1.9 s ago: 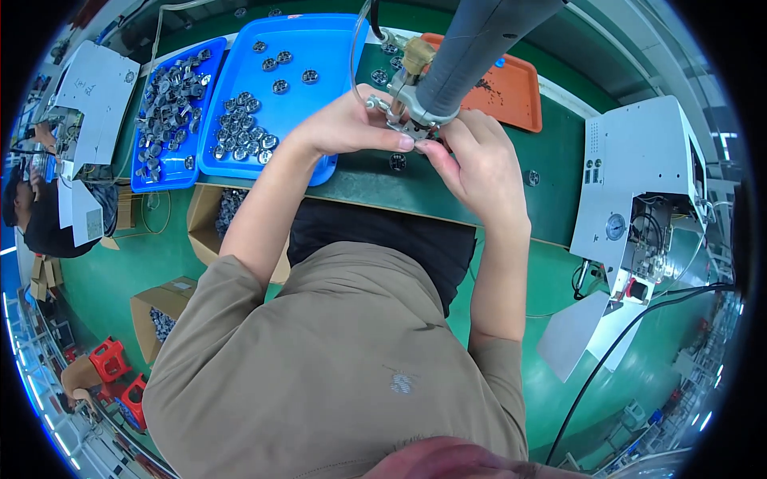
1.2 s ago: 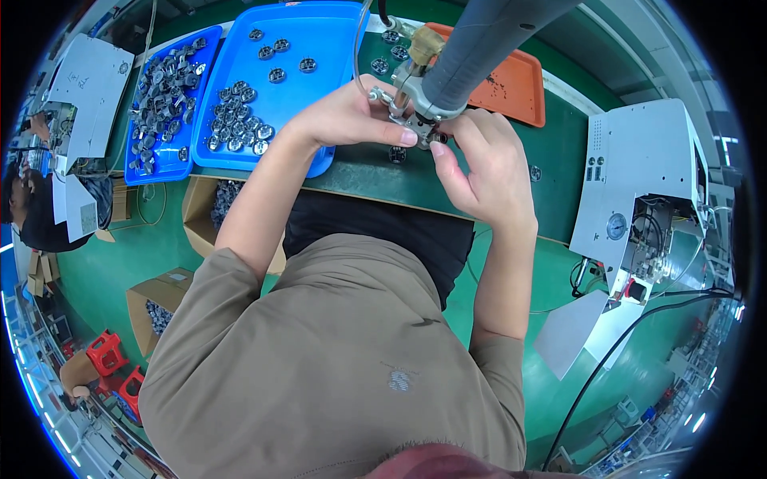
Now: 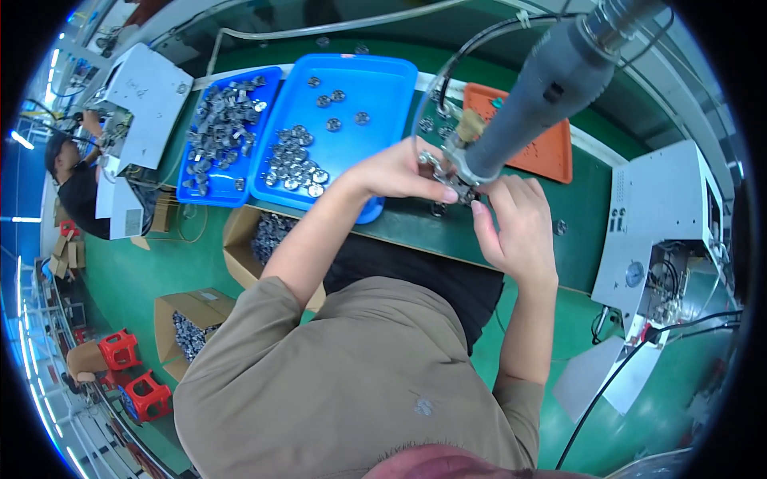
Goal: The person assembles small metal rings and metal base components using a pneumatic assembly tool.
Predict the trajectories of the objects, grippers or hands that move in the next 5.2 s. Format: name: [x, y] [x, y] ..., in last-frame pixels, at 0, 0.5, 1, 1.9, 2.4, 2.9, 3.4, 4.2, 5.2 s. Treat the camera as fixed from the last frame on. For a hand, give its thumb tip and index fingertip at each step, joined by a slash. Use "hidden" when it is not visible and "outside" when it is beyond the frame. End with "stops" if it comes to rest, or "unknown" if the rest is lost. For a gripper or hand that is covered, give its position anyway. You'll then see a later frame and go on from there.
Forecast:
gray pneumatic screwdriver: [521, 117] [529, 92] [582, 124] [603, 213] [606, 207] [609, 212] [603, 216] [589, 208] [589, 208]
round metal ring assembly: [362, 50] [362, 50] [362, 50] [393, 63] [380, 94] stops
round metal ring assembly: [322, 42] [322, 42] [322, 42] [322, 42] [356, 30] [363, 67] [360, 87] stops
round metal ring assembly: hidden hidden hidden [265, 20] [265, 20] [265, 20] [274, 49] [289, 93] [302, 107]
left hand: [451, 199]/[456, 184] [458, 183]/[465, 170] [478, 186]/[492, 172] [396, 75]/[401, 68] [369, 42]/[379, 29] [370, 85]/[380, 73] [312, 39]/[321, 26] [294, 107]/[297, 97] [292, 94]/[291, 74]
right hand: [479, 201]/[485, 196] [481, 185]/[490, 176] [505, 186]/[504, 162] [519, 208]/[519, 194] [518, 214]/[523, 198] [523, 223]/[533, 207] [516, 222]/[530, 211] [550, 60]/[552, 67] [463, 9]/outside

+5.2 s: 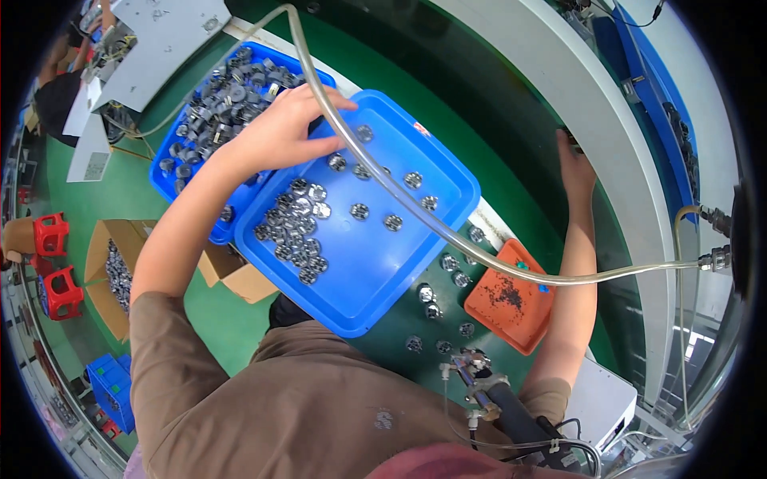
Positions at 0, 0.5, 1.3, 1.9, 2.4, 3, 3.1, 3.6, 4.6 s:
gray pneumatic screwdriver: [518, 422] [518, 422] [547, 388] [532, 366] [529, 358] [522, 360] [526, 361] [535, 339] [526, 388]
round metal ring assembly: [573, 144] [406, 129] [404, 148] [404, 148] [404, 148] [404, 148] [404, 148] hidden hidden
left hand: [340, 142]/[354, 112] [325, 251]/[352, 213] [435, 374]/[461, 347] [450, 373]/[463, 353] [446, 367]/[456, 348] [441, 374]/[453, 360] [443, 374]/[453, 360] [433, 359]/[444, 351] [435, 373]/[452, 361]
right hand: [565, 140]/[576, 129] [406, 138]/[405, 114] [497, 368]/[502, 353] [476, 383]/[481, 373] [465, 380]/[475, 370] [464, 383]/[473, 373] [466, 387]/[474, 378] [451, 394]/[462, 389] [460, 408]/[467, 404]

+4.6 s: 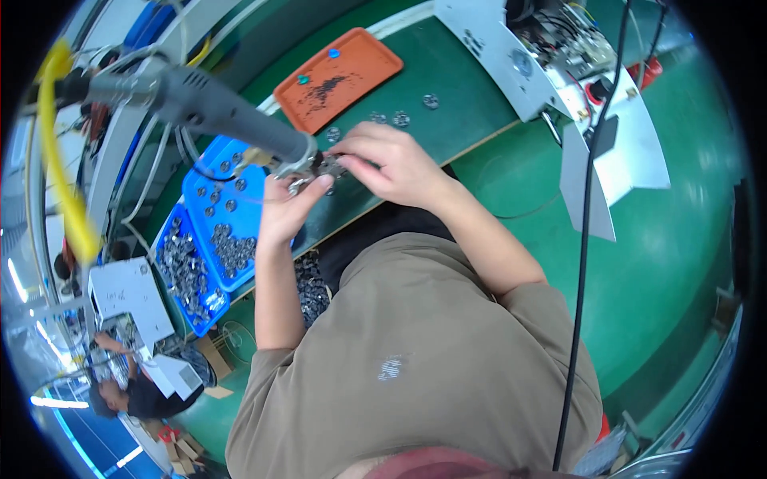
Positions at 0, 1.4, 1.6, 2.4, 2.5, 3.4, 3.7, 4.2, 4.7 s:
gray pneumatic screwdriver: [234, 117] [220, 115] [213, 106] [211, 131] [224, 123] [195, 141] [196, 137] [195, 148] [193, 146]
clear plastic feed tube: hidden [532, 213] [551, 204] [560, 230] [547, 238] [541, 250] [537, 253] [542, 245] [551, 246]
left hand: [328, 180]/[323, 161] [209, 152]/[262, 97] [208, 134]/[260, 92] [201, 149]/[254, 146] [208, 140]/[254, 139] [182, 152]/[211, 145] [176, 151]/[209, 139] [185, 162]/[204, 149] [176, 160]/[192, 147]
right hand: [348, 160]/[338, 153] [474, 207]/[475, 212] [487, 206]/[491, 203] [490, 222]/[490, 228] [490, 228]/[489, 233] [500, 230]/[498, 235] [497, 230]/[496, 236] [492, 231]/[492, 236] [500, 228]/[496, 232]

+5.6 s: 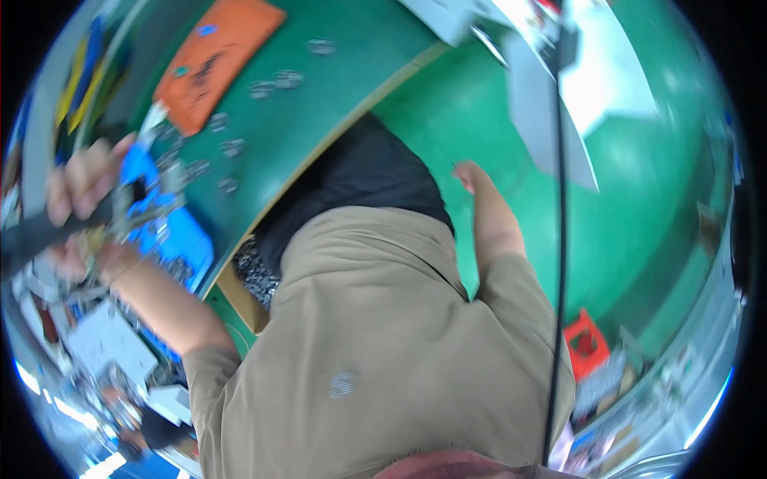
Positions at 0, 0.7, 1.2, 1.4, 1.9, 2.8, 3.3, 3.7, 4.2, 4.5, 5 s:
gray pneumatic screwdriver: [50, 230] [108, 105] [143, 103] [181, 74] [171, 70] [179, 35] [179, 15] [212, 76] [220, 52] [184, 60] [222, 44]
clear plastic feed tube: hidden [543, 194] [411, 323] [378, 190] [382, 244] [333, 210] [551, 28] hidden hidden hidden hidden
left hand: [62, 247]/[63, 223] [116, 178]/[128, 132] [199, 157]/[193, 139] [224, 158]/[218, 135] [213, 160]/[216, 141] [222, 168]/[219, 173] [227, 185]/[219, 184] [253, 222]/[246, 212] [245, 209]/[237, 179] [233, 195]/[237, 186] [250, 205]/[241, 196]
right hand: [451, 166]/[458, 174] [457, 144]/[461, 144] [270, 146]/[251, 133] [218, 110]/[211, 108] [218, 116]/[209, 112] [201, 133]/[193, 137] [243, 129]/[249, 118] [366, 78]/[363, 77] [408, 76]/[408, 76] [267, 153]/[263, 145] [335, 134]/[328, 121]

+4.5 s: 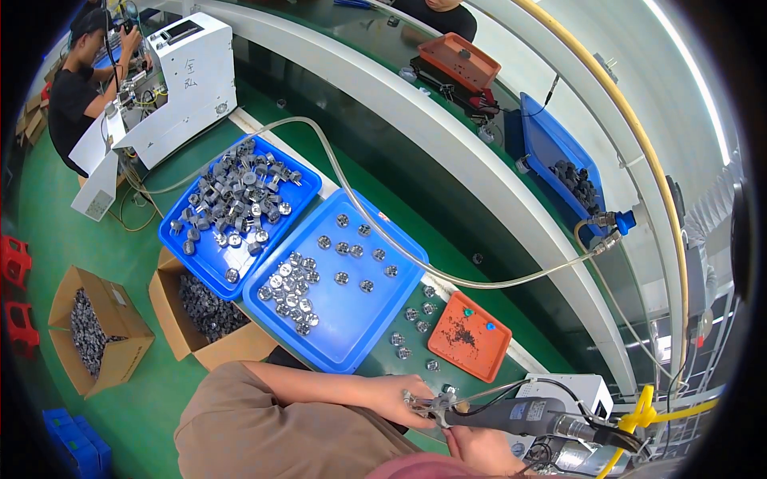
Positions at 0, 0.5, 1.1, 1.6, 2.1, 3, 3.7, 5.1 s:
gray pneumatic screwdriver: [509, 416] [514, 450] [501, 428] [541, 416] [528, 427] [525, 418] stops
round metal ring assembly: [477, 257] [477, 257] [477, 257] [477, 257] [505, 276] [375, 301] [359, 314] [359, 314]
round metal ring assembly: [280, 103] [280, 103] [280, 103] [280, 103] [280, 103] [280, 103] [337, 124] [338, 297]
left hand: [426, 427]/[422, 417] [413, 428]/[415, 418] [423, 423]/[425, 411] [447, 335]/[478, 333] [496, 275]/[503, 260] [369, 310]/[378, 298] [331, 151]/[342, 126] [331, 304]/[342, 292]
right hand: [447, 436]/[446, 427] [445, 447]/[444, 435] [440, 434]/[446, 410] [488, 418]/[513, 381] [474, 426]/[499, 400] [474, 419]/[500, 395] [475, 420]/[502, 393] [462, 456]/[503, 412]

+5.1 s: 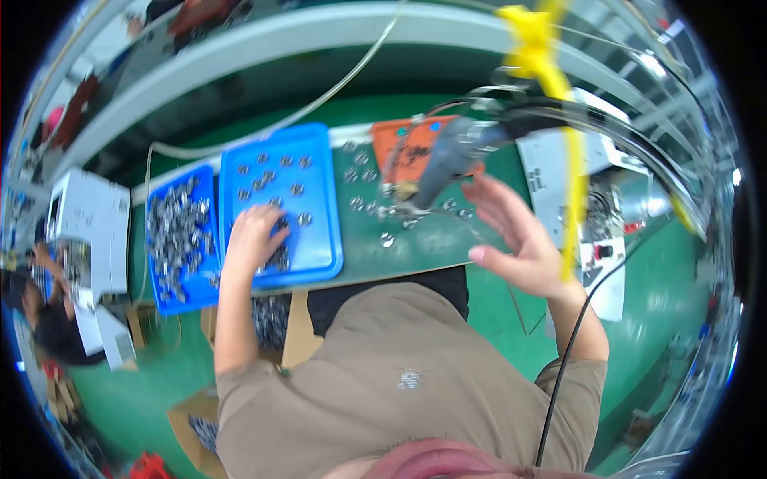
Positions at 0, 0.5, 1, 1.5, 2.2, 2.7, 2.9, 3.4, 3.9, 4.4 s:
gray pneumatic screwdriver: [446, 162] [446, 162] [446, 162] [446, 162] [446, 162] [446, 162] [446, 162] [446, 162] [446, 162] [424, 151]
white hinged machine cover: [599, 293] [599, 293] [583, 289] [615, 310] [639, 243] [614, 207] [611, 205] [610, 198] stops
left hand: [285, 232]/[282, 217] [398, 259]/[402, 256] [459, 304]/[474, 292] [535, 357]/[590, 329] [572, 338]/[613, 339] [580, 345]/[621, 347] [580, 344]/[618, 345] [575, 336]/[612, 337] [400, 268]/[407, 266] [377, 273]/[379, 263]
right hand: [475, 256]/[479, 181] [595, 357]/[599, 342] [574, 318]/[572, 304] [605, 352]/[614, 335] [643, 239]/[678, 241] [607, 175]/[648, 173] [597, 171]/[636, 164] [597, 185]/[629, 168] [506, 361]/[508, 359] [395, 176]/[412, 117]

